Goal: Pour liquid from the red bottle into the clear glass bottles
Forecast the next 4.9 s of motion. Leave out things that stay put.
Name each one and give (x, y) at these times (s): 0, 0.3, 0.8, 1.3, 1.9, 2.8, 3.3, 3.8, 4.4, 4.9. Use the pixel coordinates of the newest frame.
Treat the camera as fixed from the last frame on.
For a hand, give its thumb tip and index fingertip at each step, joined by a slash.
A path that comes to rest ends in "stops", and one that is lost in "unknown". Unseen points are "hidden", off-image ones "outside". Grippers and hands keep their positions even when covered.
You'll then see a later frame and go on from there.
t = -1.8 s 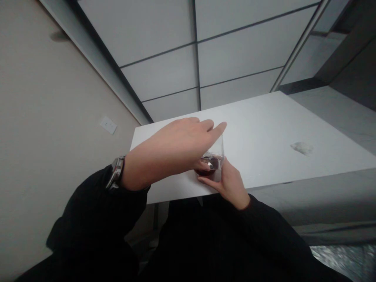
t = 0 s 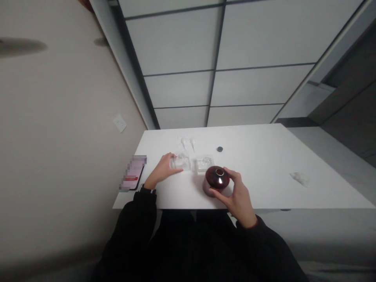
red bottle: (216, 181) (235, 179) (287, 180) (286, 177) (258, 177) (214, 178) (212, 177) stops
clear square glass bottle: (204, 164) (204, 164) (204, 164) (205, 163) (208, 169) (193, 170) (189, 170) (191, 169) stops
left hand: (181, 170)/(177, 159) (179, 170)/(175, 159) (189, 167)/(182, 148) (210, 170)/(197, 148) (214, 180)/(204, 161) (200, 181)/(183, 157) (191, 178)/(177, 158) (196, 179)/(181, 159) (198, 178)/(181, 155) (197, 177)/(183, 155)
right hand: (210, 188)/(222, 170) (230, 184)/(246, 167) (277, 180)/(302, 168) (268, 181)/(306, 171) (244, 183)/(269, 170) (209, 191)/(220, 172) (210, 191)/(221, 171) (210, 191)/(220, 169) stops

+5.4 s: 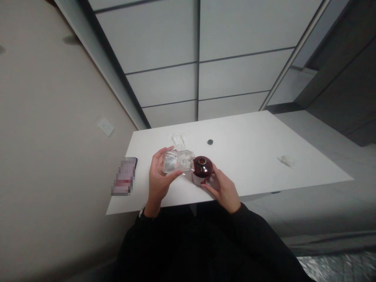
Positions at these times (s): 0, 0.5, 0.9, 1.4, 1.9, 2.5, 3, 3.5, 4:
clear square glass bottle: (177, 161) (179, 162) (180, 159) (181, 158) (181, 157) (181, 157) (181, 155) stops
left hand: (185, 171)/(168, 150) (187, 171)/(173, 149) (188, 172)/(172, 148) (189, 171)/(173, 145) (189, 171)/(173, 144) (188, 170)/(173, 142) (187, 169)/(173, 140) (185, 168)/(173, 138) (184, 167)/(173, 136)

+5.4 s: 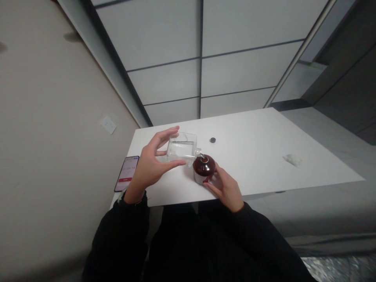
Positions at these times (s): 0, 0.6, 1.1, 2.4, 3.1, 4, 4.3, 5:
clear square glass bottle: (182, 148) (184, 147) (186, 148) (190, 149) (195, 148) (201, 149) (204, 149) (206, 149)
left hand: (188, 164)/(177, 130) (189, 164)/(181, 132) (192, 163)/(184, 132) (196, 166)/(193, 135) (197, 165)/(198, 133) (201, 162)/(210, 130) (202, 161)/(211, 129) (203, 160)/(218, 130)

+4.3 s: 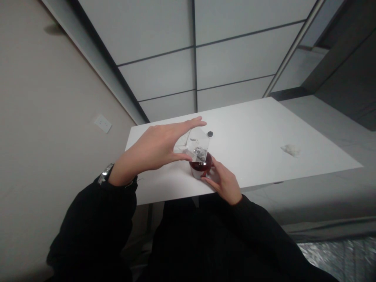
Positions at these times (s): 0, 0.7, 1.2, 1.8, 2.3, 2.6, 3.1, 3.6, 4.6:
clear square glass bottle: (197, 144) (200, 144) (201, 145) (203, 145) (204, 145) (204, 146) (205, 145) (206, 145) (167, 138)
left hand: (196, 156)/(204, 123) (197, 155)/(211, 124) (202, 156)/(217, 125) (203, 154)/(219, 127) (206, 155)/(220, 130) (206, 155)/(221, 130) (205, 155)/(221, 129) (207, 153)/(224, 130) (170, 150)/(163, 128)

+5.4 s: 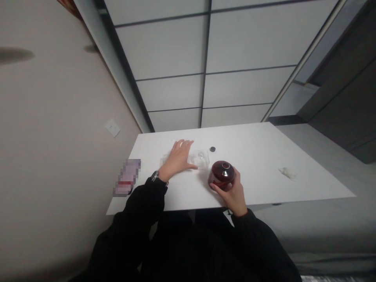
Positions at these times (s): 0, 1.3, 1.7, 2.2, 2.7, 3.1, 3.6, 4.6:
red bottle: (222, 176) (225, 176) (225, 175) (224, 174) (225, 173) (227, 172) stops
clear square glass bottle: (164, 161) (202, 182) stops
left hand: (196, 169)/(194, 144) (205, 194)/(197, 173) stops
right hand: (211, 183)/(227, 166) (227, 180)/(224, 163) (229, 177)/(221, 163) (229, 176)/(220, 162) (229, 175)/(219, 163) (230, 174)/(220, 162) stops

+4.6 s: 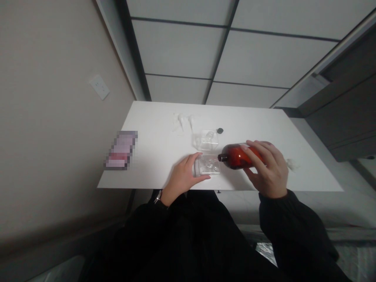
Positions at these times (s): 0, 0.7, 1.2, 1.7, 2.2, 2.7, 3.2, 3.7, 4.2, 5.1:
red bottle: (245, 156) (245, 155) (244, 155) (245, 154) (248, 153) (250, 152) (252, 152) (253, 151) (253, 151) (246, 153)
right hand: (244, 158)/(243, 144) (245, 158)/(242, 144) (246, 157)/(242, 143) (247, 156)/(243, 143) (249, 156)/(245, 142) (250, 155)/(245, 142) (251, 154)/(246, 142) (252, 154)/(248, 143) (252, 153)/(248, 142) (244, 156)/(244, 139)

